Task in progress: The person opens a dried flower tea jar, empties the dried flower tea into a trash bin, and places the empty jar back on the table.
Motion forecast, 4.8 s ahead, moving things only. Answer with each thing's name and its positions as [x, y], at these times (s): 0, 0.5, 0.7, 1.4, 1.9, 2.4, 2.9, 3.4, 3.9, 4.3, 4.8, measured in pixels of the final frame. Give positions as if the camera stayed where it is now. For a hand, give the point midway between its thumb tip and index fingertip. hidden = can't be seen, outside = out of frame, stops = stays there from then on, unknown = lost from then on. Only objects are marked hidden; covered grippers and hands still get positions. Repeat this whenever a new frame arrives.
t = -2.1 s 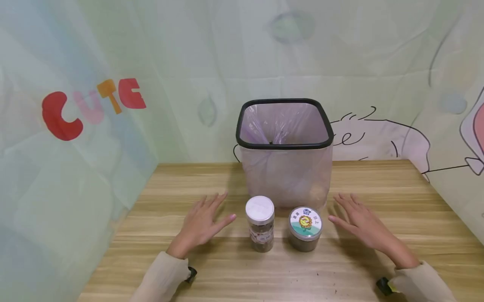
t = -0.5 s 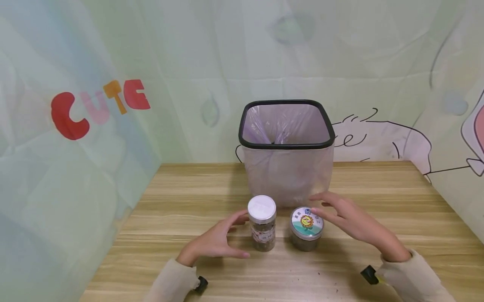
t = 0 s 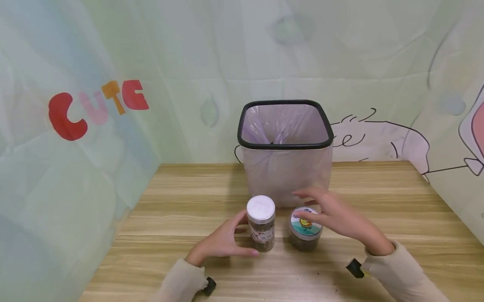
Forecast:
clear plastic jar with floral label: [262, 229] [262, 229] [261, 229] [261, 228] [267, 224] [272, 220] [275, 218] [278, 216] [279, 214] [277, 215] [278, 210]
white round jar lid: [260, 207] [260, 207] [261, 207] [261, 207] [273, 205] [284, 202] [289, 202] [294, 201] [296, 200] [297, 202] [298, 197]
left hand: [249, 228] [253, 226] [254, 225] [257, 226] [259, 226] [263, 224] [264, 223] [266, 220] [267, 218] [266, 217] [266, 214]
right hand: [284, 203] [262, 207] [256, 206] [247, 210] [258, 207] [269, 204] [275, 204] [280, 202] [284, 202] [285, 204] [280, 197]

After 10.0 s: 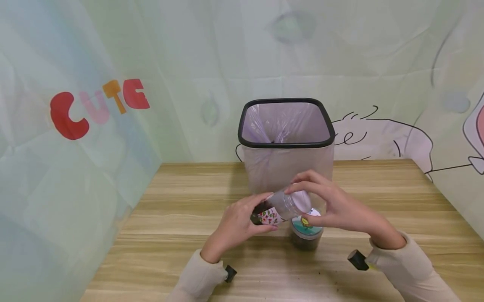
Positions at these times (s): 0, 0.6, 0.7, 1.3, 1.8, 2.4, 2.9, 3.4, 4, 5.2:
clear plastic jar with floral label: [278, 208] [278, 208] [278, 207] [277, 208] [278, 207] [278, 206] [278, 206] [278, 207] [278, 207] [269, 202]
white round jar lid: [301, 200] [301, 197] [302, 197] [304, 200] [311, 195] [333, 200] [344, 212] [348, 222] [349, 229] [351, 230]
right hand: [285, 205] [282, 197] [283, 198] [289, 205] [295, 198] [315, 202] [324, 213] [330, 224] [329, 231] [332, 170]

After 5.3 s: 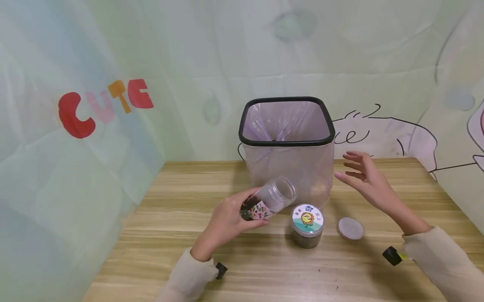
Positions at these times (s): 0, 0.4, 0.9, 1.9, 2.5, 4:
clear plastic jar with floral label: [268, 200] [258, 192] [246, 182] [219, 151] [223, 133] [242, 112]
left hand: [256, 205] [247, 198] [236, 189] [210, 160] [213, 141] [225, 115]
right hand: [331, 163] [325, 144] [312, 125] [309, 128] stops

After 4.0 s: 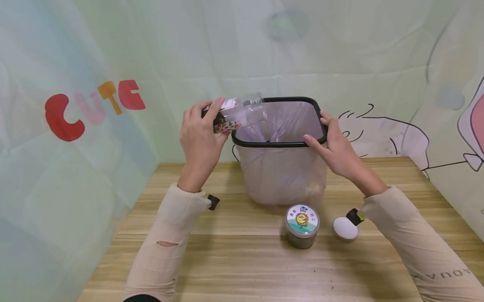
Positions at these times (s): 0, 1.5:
clear plastic jar with floral label: [235, 113] [247, 113]
left hand: [218, 116] [228, 108]

